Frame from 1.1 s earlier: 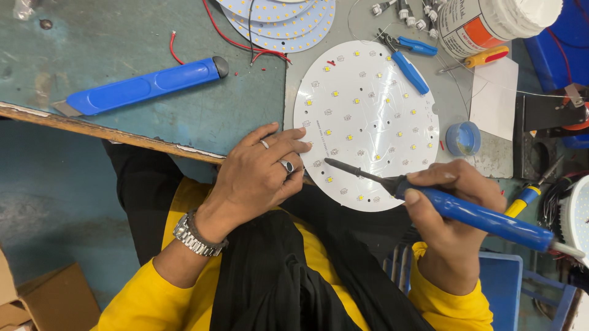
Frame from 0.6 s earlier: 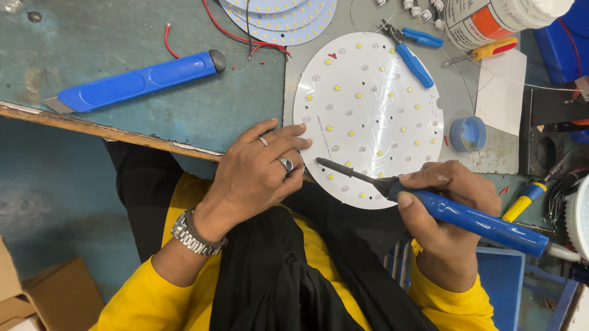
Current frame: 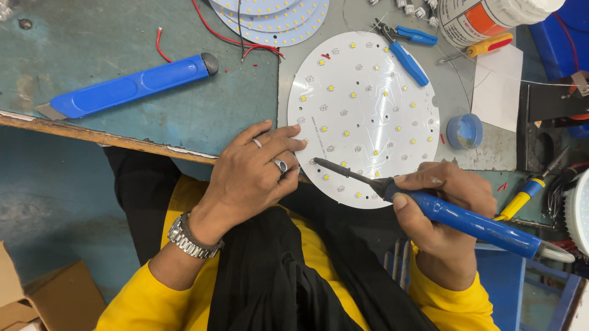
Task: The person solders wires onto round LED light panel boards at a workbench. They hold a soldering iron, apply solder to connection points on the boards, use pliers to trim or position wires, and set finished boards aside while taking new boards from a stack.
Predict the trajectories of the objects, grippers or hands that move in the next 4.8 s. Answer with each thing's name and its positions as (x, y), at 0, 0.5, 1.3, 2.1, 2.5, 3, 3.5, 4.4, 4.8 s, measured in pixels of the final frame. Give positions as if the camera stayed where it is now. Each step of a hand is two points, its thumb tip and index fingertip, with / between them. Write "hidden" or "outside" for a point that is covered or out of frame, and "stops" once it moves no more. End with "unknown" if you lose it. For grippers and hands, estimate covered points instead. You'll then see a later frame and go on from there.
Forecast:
blue soldering iron: (438, 208) (521, 205) outside outside outside outside hidden hidden hidden
blue-handled cutting pliers: (405, 47) (405, 47) (405, 47) (405, 47) (396, 43) (382, 136) (352, 160) (340, 154) (439, 44)
left hand: (294, 166)/(290, 164) (290, 171)/(285, 168) (249, 169)/(244, 165) (272, 175)/(268, 169) (271, 173)/(268, 168) (278, 171)/(277, 168) (291, 170)/(292, 159) (289, 169)/(287, 162) (290, 167)/(287, 162)
right hand: (399, 196)/(410, 185) (518, 196)/(522, 195) outside (391, 88)/(406, 40) (390, 63)/(399, 22) (372, 156)/(361, 115) (357, 188)/(334, 150) (366, 172)/(326, 145) (427, 67)/(426, 27)

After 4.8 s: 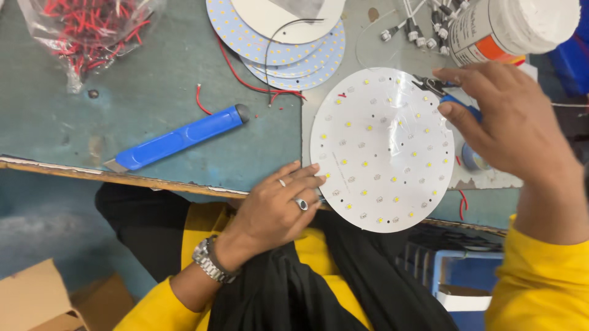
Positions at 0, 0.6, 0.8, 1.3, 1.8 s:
blue-handled cutting pliers: (451, 95) (546, 235) (528, 233) (474, 119) (447, 103)
left hand: (316, 203)/(313, 198) (312, 192)/(309, 190) (310, 190)/(306, 189) (291, 187)/(290, 184) (289, 182)/(291, 175)
right hand: (440, 112)/(438, 76) (544, 246)/(547, 216) (526, 242)/(532, 215) (464, 130)/(467, 103) (464, 116)/(481, 97)

